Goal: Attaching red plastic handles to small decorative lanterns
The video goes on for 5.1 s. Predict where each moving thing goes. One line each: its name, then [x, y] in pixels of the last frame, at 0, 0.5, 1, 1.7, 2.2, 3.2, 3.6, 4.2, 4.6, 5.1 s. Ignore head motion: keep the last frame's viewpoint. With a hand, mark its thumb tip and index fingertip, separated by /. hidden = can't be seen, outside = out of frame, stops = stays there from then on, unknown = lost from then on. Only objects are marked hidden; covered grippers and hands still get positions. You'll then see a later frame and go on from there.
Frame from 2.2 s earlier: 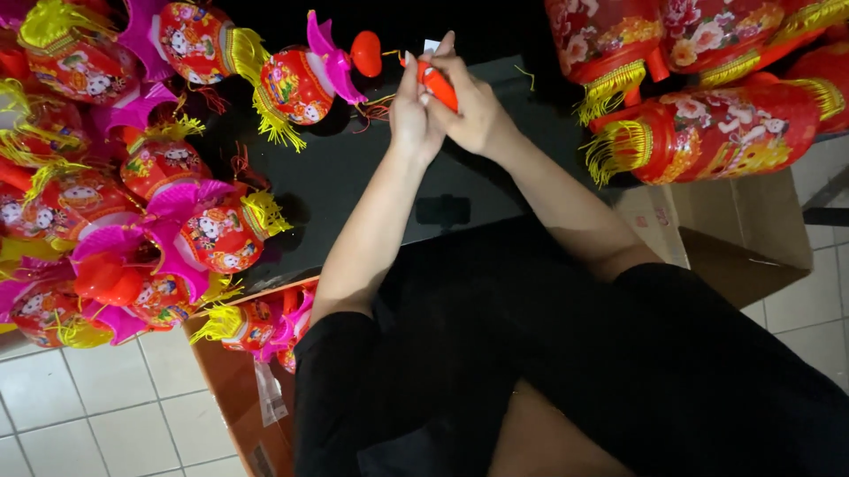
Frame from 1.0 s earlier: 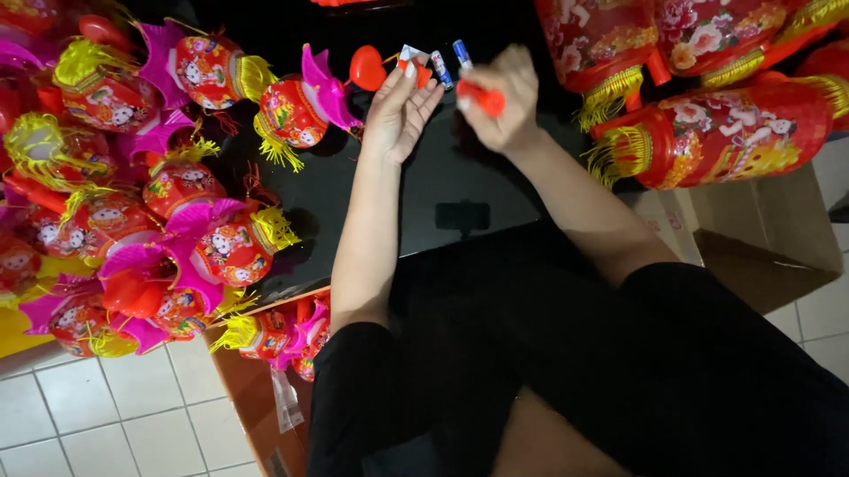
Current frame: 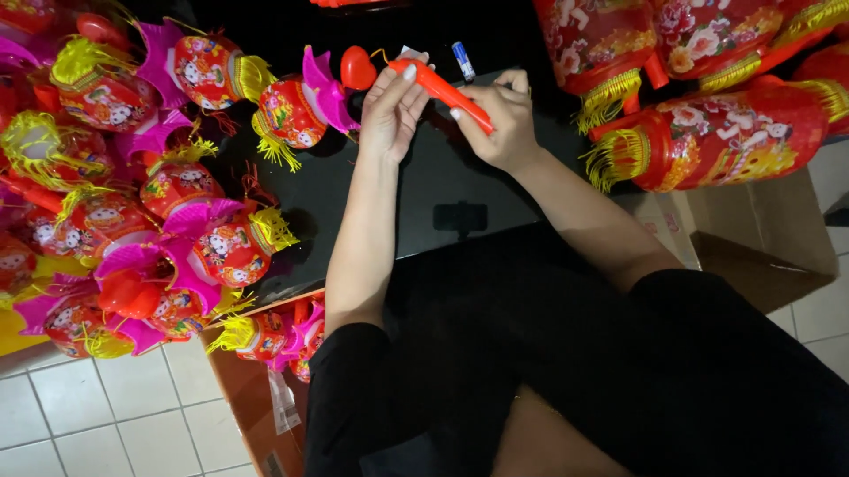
left hand: [413, 72]/[413, 57] [413, 72]/[408, 61] [421, 78]/[412, 53] [419, 83]/[414, 52] [423, 76]/[416, 54] [437, 87]/[429, 54] [434, 83]/[431, 59] [433, 84]/[425, 59] stops
right hand: [454, 108]/[458, 94] [451, 107]/[461, 91] [462, 100]/[460, 103] [468, 94]/[455, 121] [459, 98]/[464, 86] [467, 109]/[469, 94] [472, 81]/[451, 84] [470, 84]/[455, 90] [459, 103]/[470, 84] [459, 98]/[467, 82]

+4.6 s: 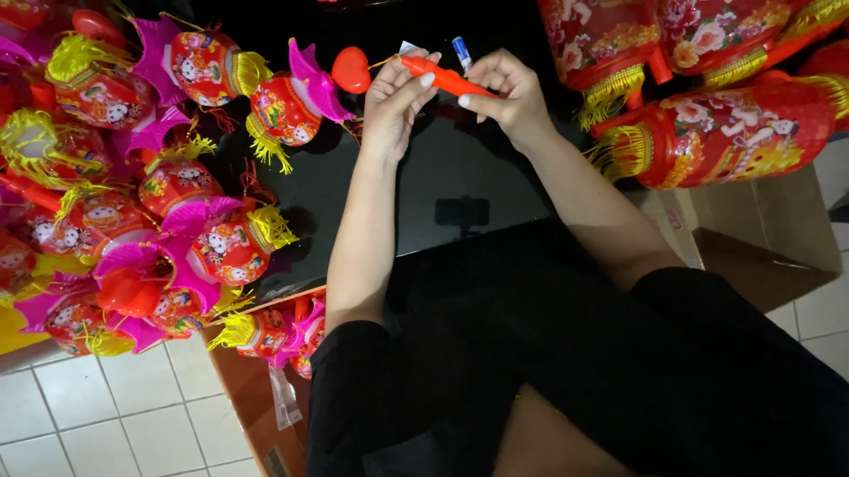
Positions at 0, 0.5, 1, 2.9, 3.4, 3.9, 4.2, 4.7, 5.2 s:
small red lantern with pink roof: [287, 109] [285, 109] [286, 109] [335, 327] [308, 423] [320, 410] [328, 402] stops
red plastic lantern handle: [448, 80] [447, 80] [445, 80] hidden [305, 375] [299, 393] [296, 405] stops
left hand: [430, 79]/[424, 54] [429, 78]/[422, 53] [429, 78]/[422, 55] [371, 339]/[297, 328] [307, 422]/[297, 431] [279, 377]/[242, 409] [366, 236]/[319, 229] [373, 221]/[324, 214] [363, 133]/[248, 139]

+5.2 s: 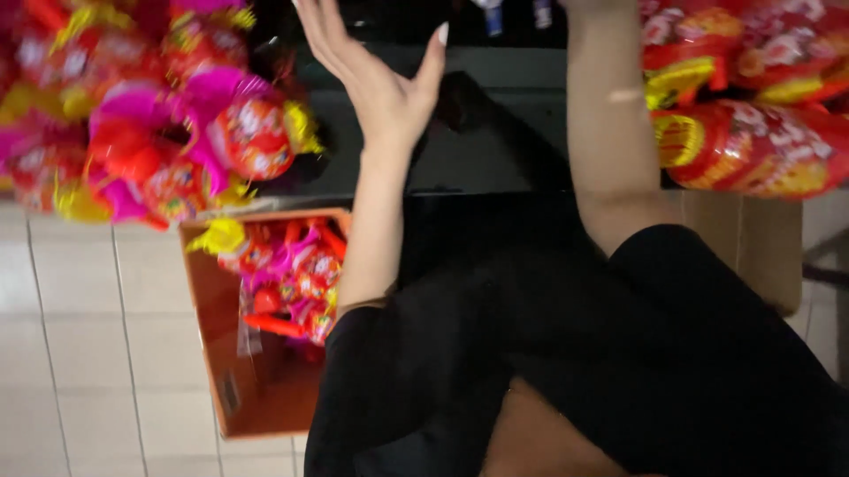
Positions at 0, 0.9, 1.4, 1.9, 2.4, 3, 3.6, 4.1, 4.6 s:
small red lantern with pink roof: hidden [509, 35] [500, 33] [495, 26] [472, 39] [484, 40] outside outside [538, 73]
red plastic lantern handle: hidden [444, 4] [436, 8] [425, 5] outside outside [463, 1] outside [479, 47]
left hand: [439, 34]/outside [479, 8]/[457, 8] [469, 16]/[448, 18] [456, 4]/outside [424, 5]/outside outside [504, 39]/outside [477, 25]/outside [487, 98]/[501, 50]
right hand: [484, 83]/[510, 12] [518, 69]/outside [520, 10]/[517, 6] [535, 9]/[529, 10] [544, 37]/outside [511, 85]/[498, 8] [526, 37]/outside outside unknown

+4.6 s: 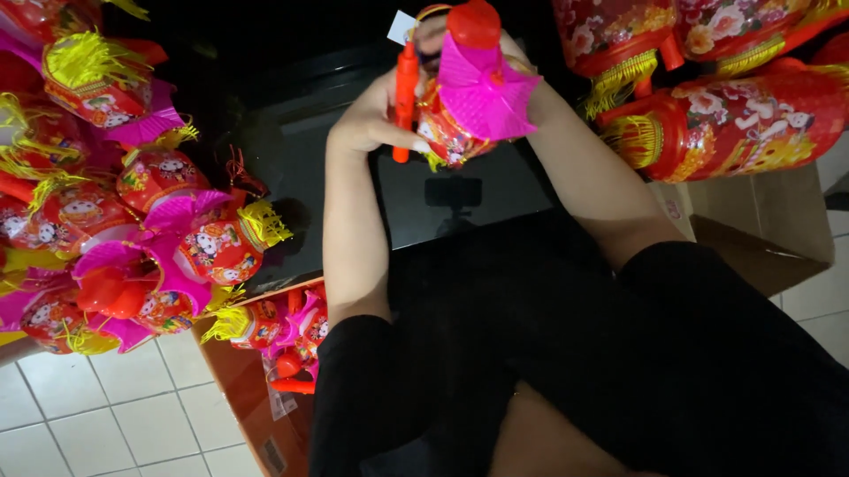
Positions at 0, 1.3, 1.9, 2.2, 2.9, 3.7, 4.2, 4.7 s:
small red lantern with pink roof: [471, 109] [439, 72] [417, 69] [410, 51] [437, 46] [456, 77] [383, 140] [348, 95]
red plastic lantern handle: [405, 99] [365, 72] [332, 68] [324, 72] [344, 89] [508, 84] hidden hidden
left hand: [426, 146]/[428, 95] [408, 70]/[375, 61] [369, 52]/[344, 57] [347, 48]/[324, 60] [347, 60]/[337, 53] unknown

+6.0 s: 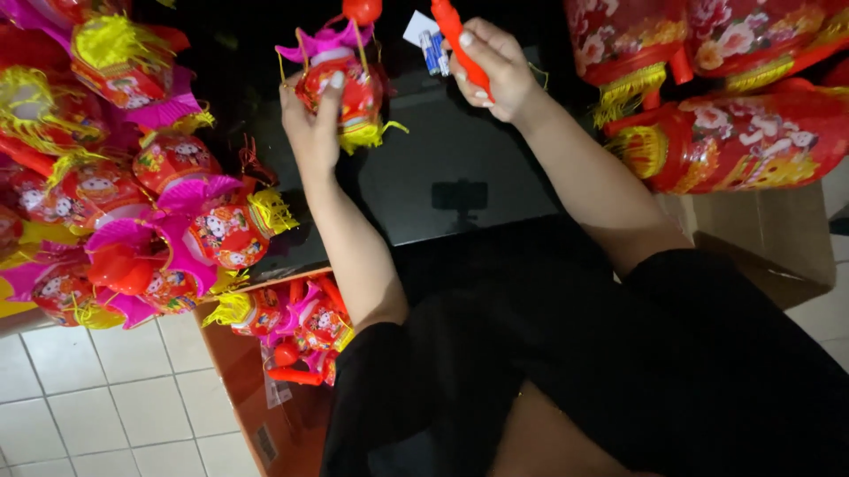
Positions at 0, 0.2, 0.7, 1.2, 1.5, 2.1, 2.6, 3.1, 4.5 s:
small red lantern with pink roof: [340, 86] [338, 85] [335, 85] [300, 93] [287, 98] [275, 102] [266, 102] [260, 104] [243, 107]
red plastic lantern handle: [462, 46] [462, 41] [464, 52] [430, 53] [428, 52] [442, 56] [432, 48] stops
left hand: [335, 80]/[322, 72] [314, 78]/[280, 75] [450, 43]/[440, 2] [425, 58]/[428, 30] [420, 60]/[422, 30] [413, 51]/[414, 26] [401, 45]/[405, 22] [395, 39]/[400, 16] [393, 37]/[399, 18]
right hand: [464, 37]/[452, 50] [464, 33]/[455, 46] [462, 47]/[457, 51] [449, 65]/[445, 73] [454, 58]/[460, 69] [457, 60]/[466, 57] [455, 60]/[466, 71] [460, 53]/[467, 68] [454, 56]/[447, 42]

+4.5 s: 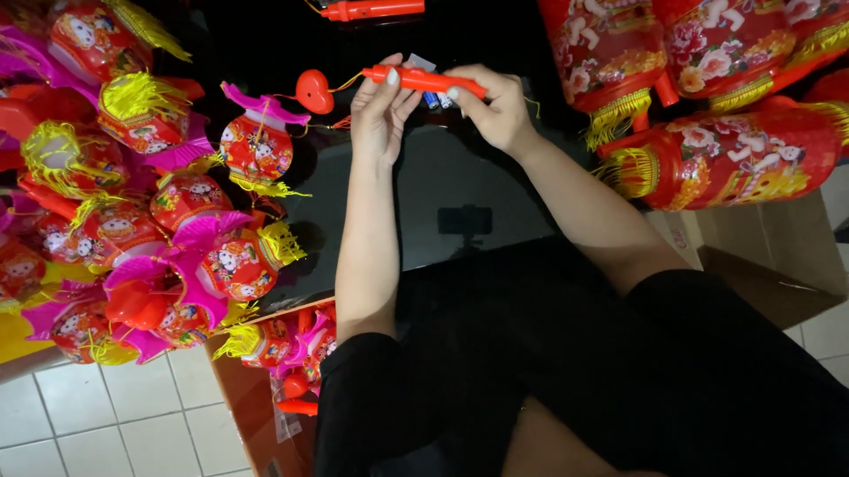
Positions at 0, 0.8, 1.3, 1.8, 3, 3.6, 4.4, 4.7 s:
small red lantern with pink roof: [257, 144] [253, 146] [246, 143] [244, 142] [268, 127] [265, 126] [267, 123] [272, 122]
red plastic lantern handle: [428, 82] [455, 64] [378, 96] [396, 87] [427, 91] [417, 88] [432, 91] [440, 99]
blue and white battery: [431, 99] [431, 99] [431, 99] [426, 69] hidden hidden hidden hidden
blue and white battery: [446, 99] [446, 99] [446, 99] hidden hidden [469, 62] [473, 49] [478, 55]
left hand: [395, 75]/[400, 58] [378, 68]/[391, 71] [364, 72]/[371, 71] [381, 67]/[388, 79] [417, 77]/[415, 85] [403, 75]/[406, 83] [422, 81]/[419, 88] [428, 81]/[423, 90]
right hand: [452, 89]/[445, 77] [459, 84]/[467, 68] [428, 97]/[435, 50] [429, 71]/[439, 61] [451, 60]/[435, 47] [459, 62]/[460, 47] [478, 34]/[467, 33] [452, 61]/[457, 56]

